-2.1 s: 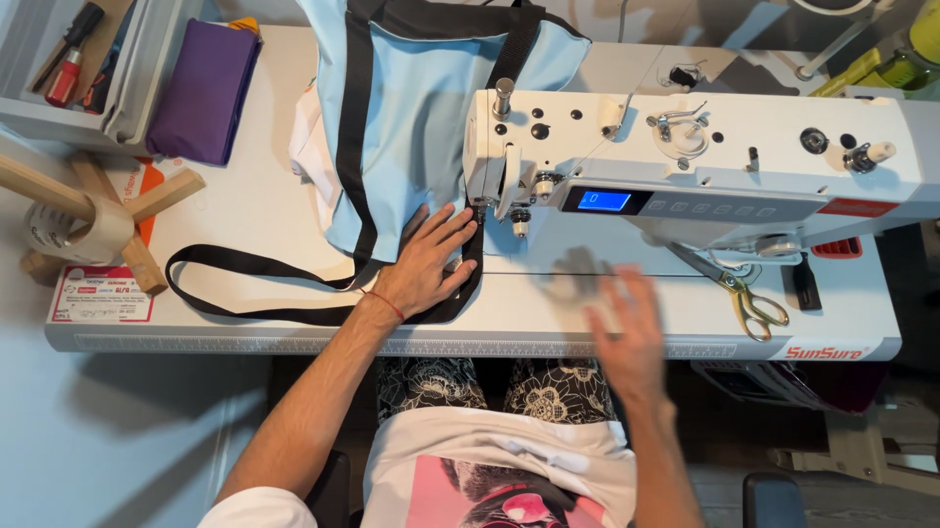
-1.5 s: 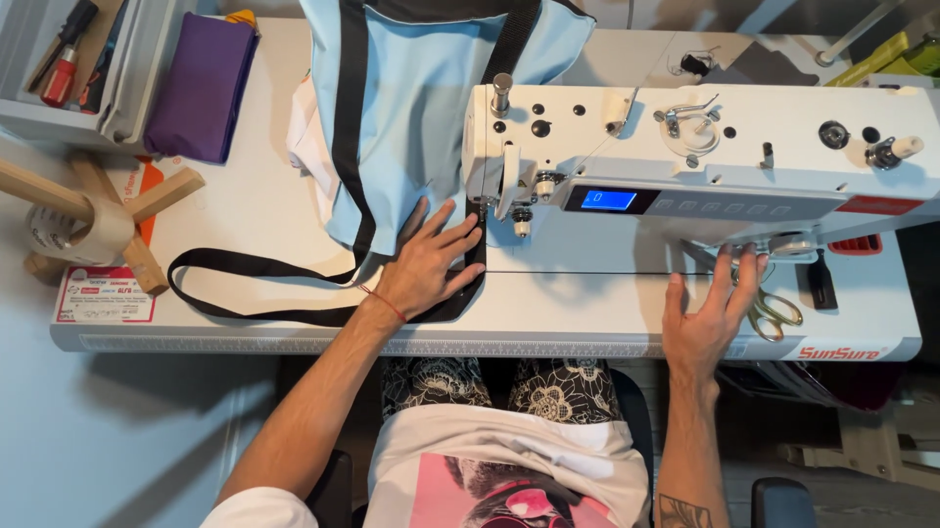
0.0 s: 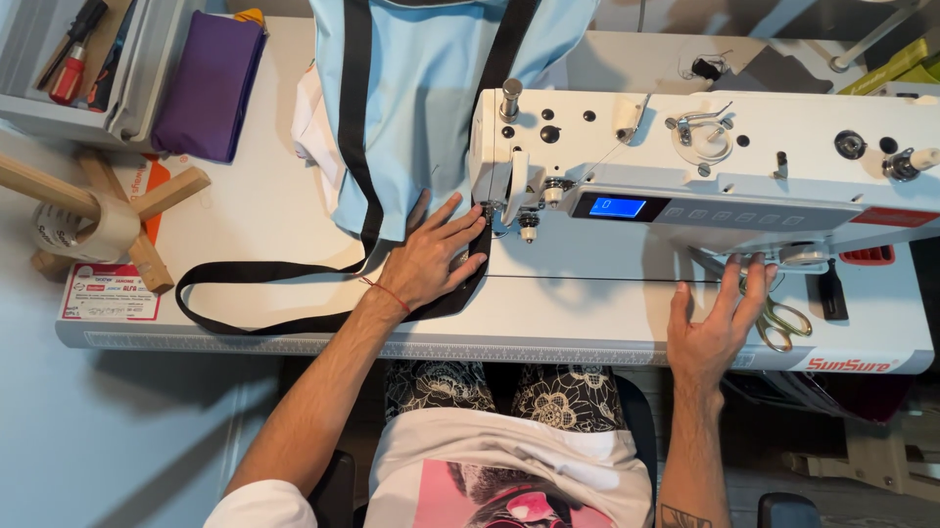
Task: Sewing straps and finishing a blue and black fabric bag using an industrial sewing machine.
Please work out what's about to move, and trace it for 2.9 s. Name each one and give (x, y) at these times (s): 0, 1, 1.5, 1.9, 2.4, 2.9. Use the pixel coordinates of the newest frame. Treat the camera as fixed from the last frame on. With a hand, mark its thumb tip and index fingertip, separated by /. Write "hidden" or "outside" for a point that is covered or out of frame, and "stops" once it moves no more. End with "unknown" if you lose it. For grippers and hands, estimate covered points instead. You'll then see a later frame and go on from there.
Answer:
right hand: (680, 289)/(731, 260) (681, 289)/(730, 262) (680, 288)/(731, 259) (681, 287)/(731, 259) (697, 294)/(713, 276) (693, 292)/(713, 270)

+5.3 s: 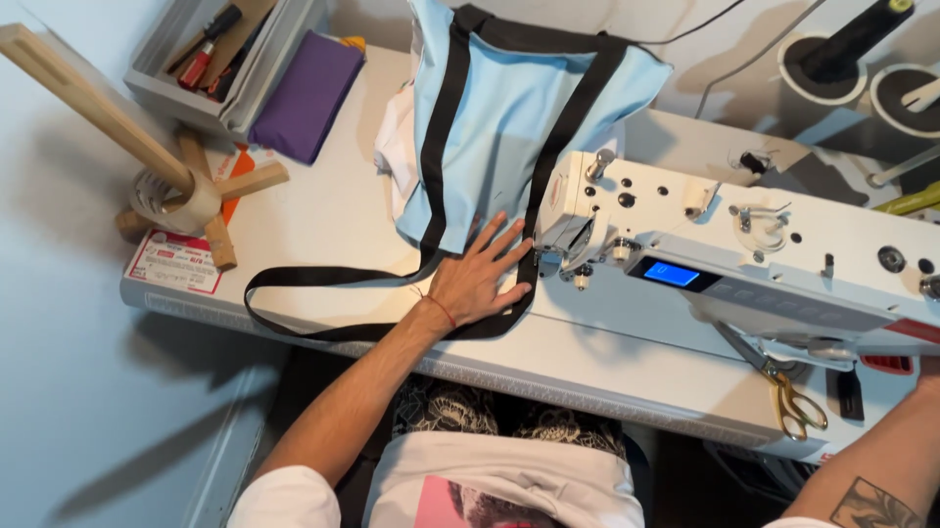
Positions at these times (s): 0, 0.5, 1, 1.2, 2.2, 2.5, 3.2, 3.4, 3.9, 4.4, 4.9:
light blue fabric bag with black straps: (492, 139) (494, 139) (448, 164) (430, 181) (396, 158) (405, 150) (402, 155) (404, 158) stops
gold-handled scissors: (774, 377) (774, 377) (774, 377) (774, 377) (774, 377) (789, 379) (757, 404) (696, 409) (582, 334) (553, 305) (546, 295)
left hand: (529, 288)/(529, 239) (526, 286)/(529, 237) (498, 312)/(493, 260) (502, 330)/(491, 280) (465, 272)/(504, 225) (476, 245)/(516, 238) (508, 250)/(509, 241) (508, 261)/(506, 255) (515, 238)/(511, 233) (519, 236)/(517, 236) (516, 242)/(515, 245)

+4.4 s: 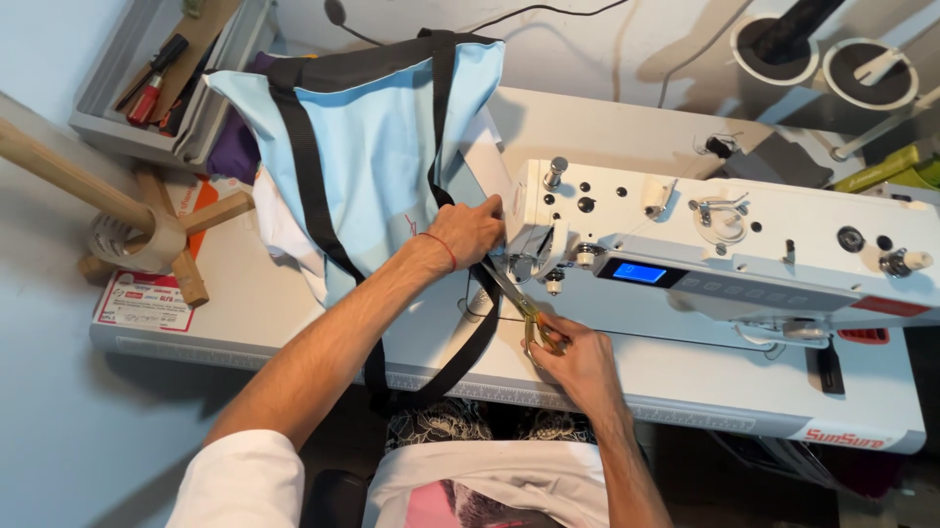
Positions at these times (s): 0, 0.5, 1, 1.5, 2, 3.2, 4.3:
light blue fabric bag with black straps: (370, 169) (373, 169) (370, 164) (377, 164) (378, 164) (363, 166) (318, 159)
gold-handled scissors: (527, 309) (520, 300) (518, 293) (518, 290) (540, 333) (663, 343) (663, 343)
left hand: (491, 239)/(490, 239) (489, 245)/(488, 248) (491, 260)/(487, 247) (502, 255)/(499, 247) (491, 271)/(484, 262) (487, 256)/(478, 224) (394, 193)/(396, 183)
right hand: (527, 346)/(545, 315) (521, 333)/(536, 304) (519, 325)/(529, 298) (522, 322)/(531, 293) (542, 369)/(556, 333) (535, 354)/(538, 329) (459, 209)/(448, 193)

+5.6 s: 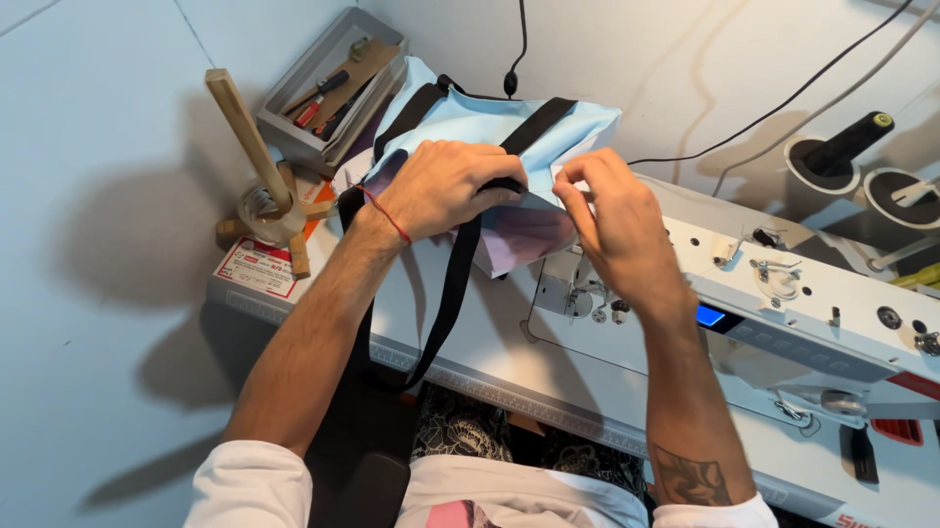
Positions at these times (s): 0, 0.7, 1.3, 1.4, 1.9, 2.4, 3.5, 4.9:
light blue fabric bag with black straps: (470, 161) (470, 181) (462, 188) (461, 200) (439, 248) (438, 247) (409, 310) (410, 373)
left hand: (517, 197)/(516, 181) (498, 266)/(497, 263) (486, 293)/(490, 283) (481, 324)/(484, 313) (398, 378)/(408, 361) (395, 133)/(383, 97) (224, 178)/(222, 198) (484, 256)/(465, 244)
right hand: (558, 184)/(567, 179) (515, 235)/(516, 225) (527, 248)/(516, 258) (500, 284)/(490, 289) (909, 353)/(864, 335) (630, 385)/(630, 339) (571, 368)/(579, 361) (558, 363)/(588, 337)

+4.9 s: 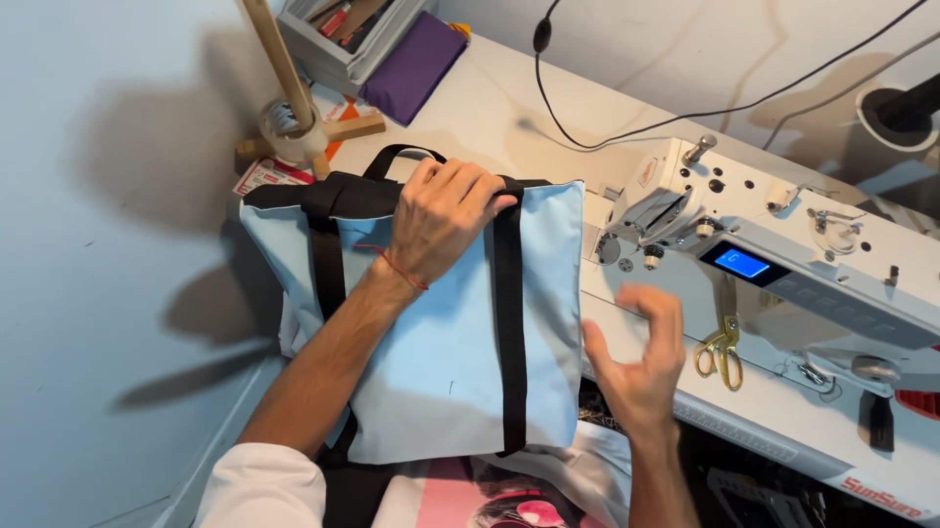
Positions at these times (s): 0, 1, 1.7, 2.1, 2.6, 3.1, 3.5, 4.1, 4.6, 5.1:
light blue fabric bag with black straps: (426, 315) (441, 294) (440, 284) (437, 298) (438, 303) (431, 304) (429, 306) (435, 315) (453, 324) (493, 278)
left hand: (515, 200)/(495, 186) (513, 174)/(498, 164) (523, 371)/(544, 314) (522, 279)/(536, 233) (528, 210)/(517, 195) (525, 210)/(515, 205) (522, 212)/(514, 205) (511, 214)/(507, 214) (504, 203)/(497, 197) (827, 426)/(831, 416)
right hand: (580, 321)/(616, 297) (532, 171)/(531, 157) (535, 175)/(536, 181) (535, 185)/(534, 188) (543, 202)/(540, 194) (537, 213)/(539, 203) (534, 216)/(536, 207) (529, 222)/(533, 211) (538, 223)/(544, 214) (571, 214)/(572, 211)

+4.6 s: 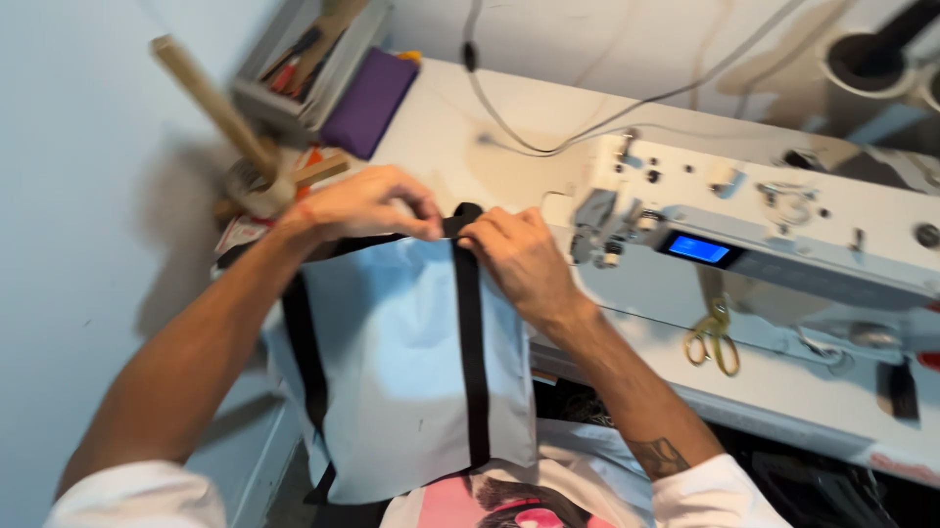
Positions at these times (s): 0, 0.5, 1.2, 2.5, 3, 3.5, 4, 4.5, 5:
light blue fabric bag with black straps: (397, 359) (424, 309) (461, 353) (372, 346) (387, 249) (272, 155) (404, 182) (447, 183) (448, 186)
left hand: (428, 233)/(425, 226) (798, 397)/(802, 386) (777, 345)/(753, 342) (290, 228)/(277, 222) unknown
right hand: (464, 245)/(469, 235) (496, 230)/(497, 226) (560, 254)/(563, 252) (500, 284)/(502, 273) (521, 231)/(513, 228) (472, 230)/(458, 225) (547, 285)/(549, 289) (549, 277)/(572, 268) (554, 281)/(577, 275)

